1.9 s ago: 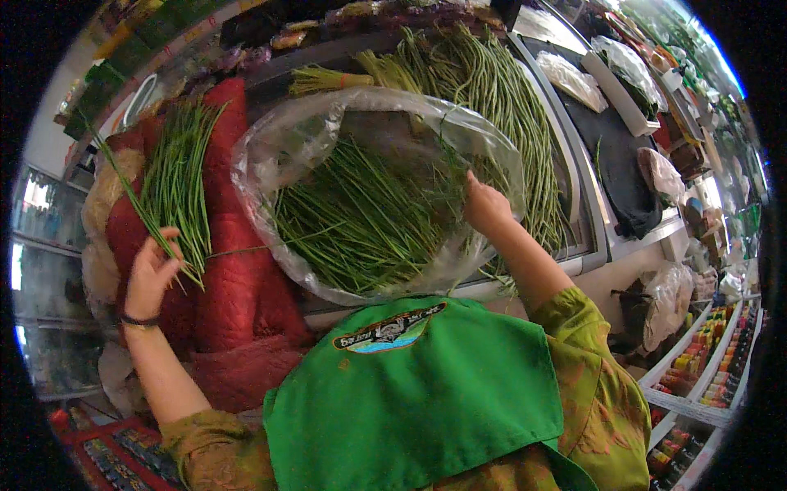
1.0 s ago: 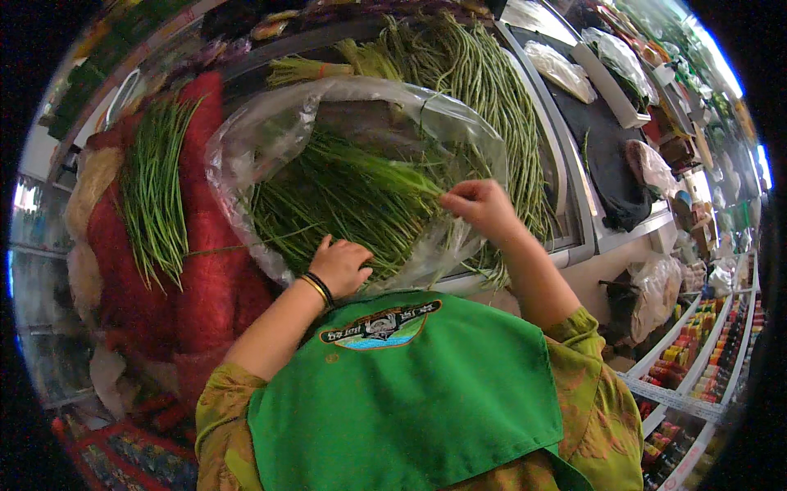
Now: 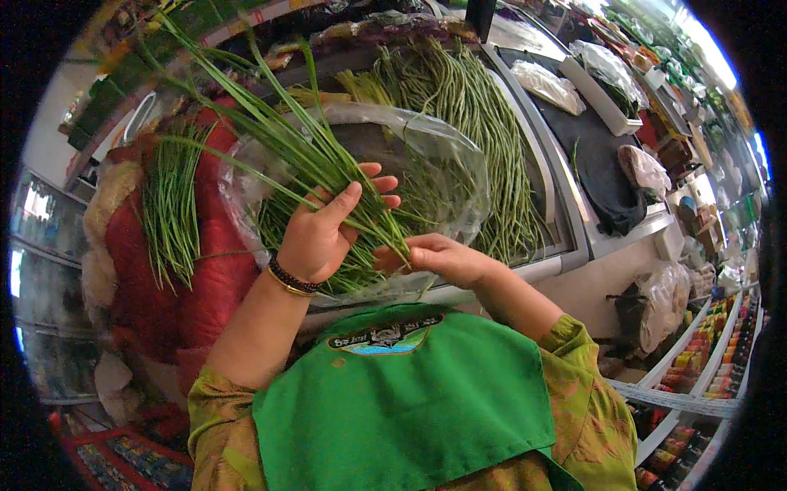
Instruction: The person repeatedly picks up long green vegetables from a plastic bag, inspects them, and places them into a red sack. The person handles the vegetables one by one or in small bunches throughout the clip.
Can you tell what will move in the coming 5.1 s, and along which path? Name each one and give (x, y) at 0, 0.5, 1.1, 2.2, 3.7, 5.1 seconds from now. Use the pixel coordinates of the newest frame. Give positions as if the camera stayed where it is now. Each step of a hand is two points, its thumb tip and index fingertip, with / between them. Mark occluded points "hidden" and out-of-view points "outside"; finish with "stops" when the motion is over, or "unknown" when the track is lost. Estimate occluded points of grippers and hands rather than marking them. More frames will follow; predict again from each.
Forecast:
bunch of garlic chives: (314, 160) (294, 192) (279, 192) (310, 197) (332, 211) (337, 216)
left hand: (354, 184)/(375, 167) (318, 192)/(334, 174) (329, 227)/(342, 212) (334, 258)/(348, 251) (330, 277)/(344, 272) (327, 275)/(341, 272)
right hand: (411, 247)/(383, 253) (408, 224)/(393, 230) (378, 196)/(382, 186) (325, 117)/(330, 117) (399, 171)/(409, 167) (406, 70)/(400, 73)

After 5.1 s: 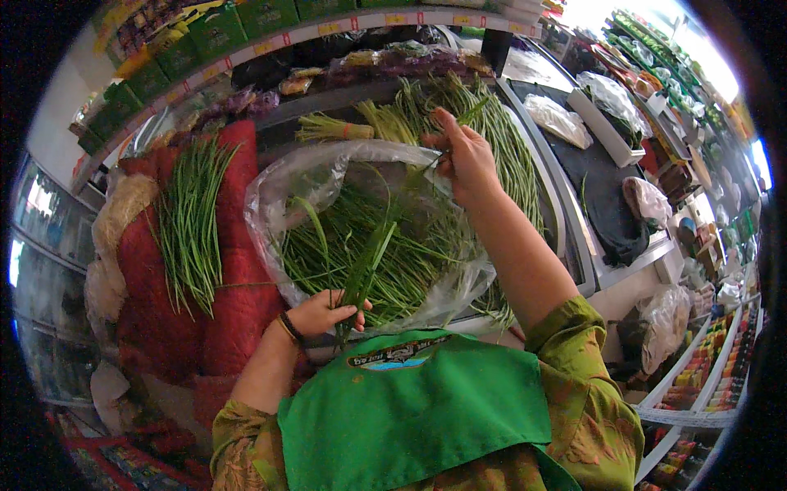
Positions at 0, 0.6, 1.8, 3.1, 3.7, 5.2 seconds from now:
bunch of garlic chives: (371, 255) (358, 238) (360, 248) (335, 248) (293, 235) hidden
left hand: (355, 310)/(368, 307) (361, 304)/(371, 301) (377, 315)/(391, 310) (357, 296)/(372, 289) (318, 294)/(331, 283) (381, 302)/(380, 286)
right hand: (445, 117)/(435, 118) (349, 238)/(341, 243) (374, 235)/(368, 240) (402, 258)/(411, 239) (429, 267)/(430, 255) (449, 253)/(454, 255)

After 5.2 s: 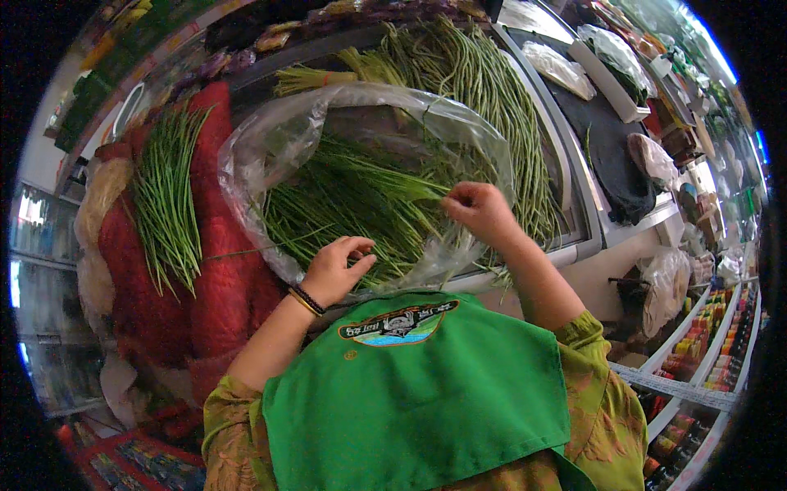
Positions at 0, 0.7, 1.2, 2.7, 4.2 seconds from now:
bunch of garlic chives: (387, 182) (359, 127) (304, 152) (287, 180) (263, 187)
left hand: (372, 261)/(370, 243) (382, 160)/(396, 131) (333, 175)/(338, 156) (296, 192)/(311, 188) (261, 183)/(271, 175)
right hand: (447, 204)/(452, 205) (434, 256)/(445, 208) (417, 230)/(413, 211) (409, 198)/(410, 203) (368, 237)/(365, 202)

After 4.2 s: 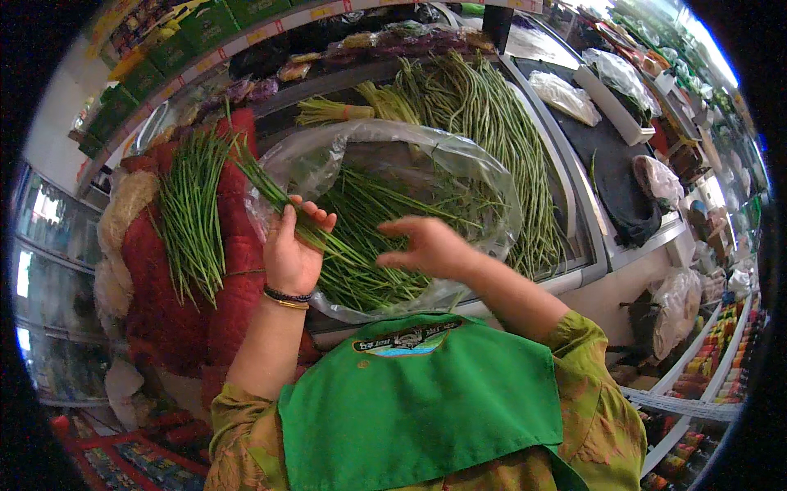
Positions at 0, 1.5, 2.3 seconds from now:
bunch of garlic chives: (290, 211) (181, 219) hidden
left hand: (288, 207)/(298, 201) (183, 238)/(179, 229) (393, 253)/(401, 245)
right hand: (383, 261)/(382, 230) (445, 253)/(448, 251) (426, 272)/(436, 268)

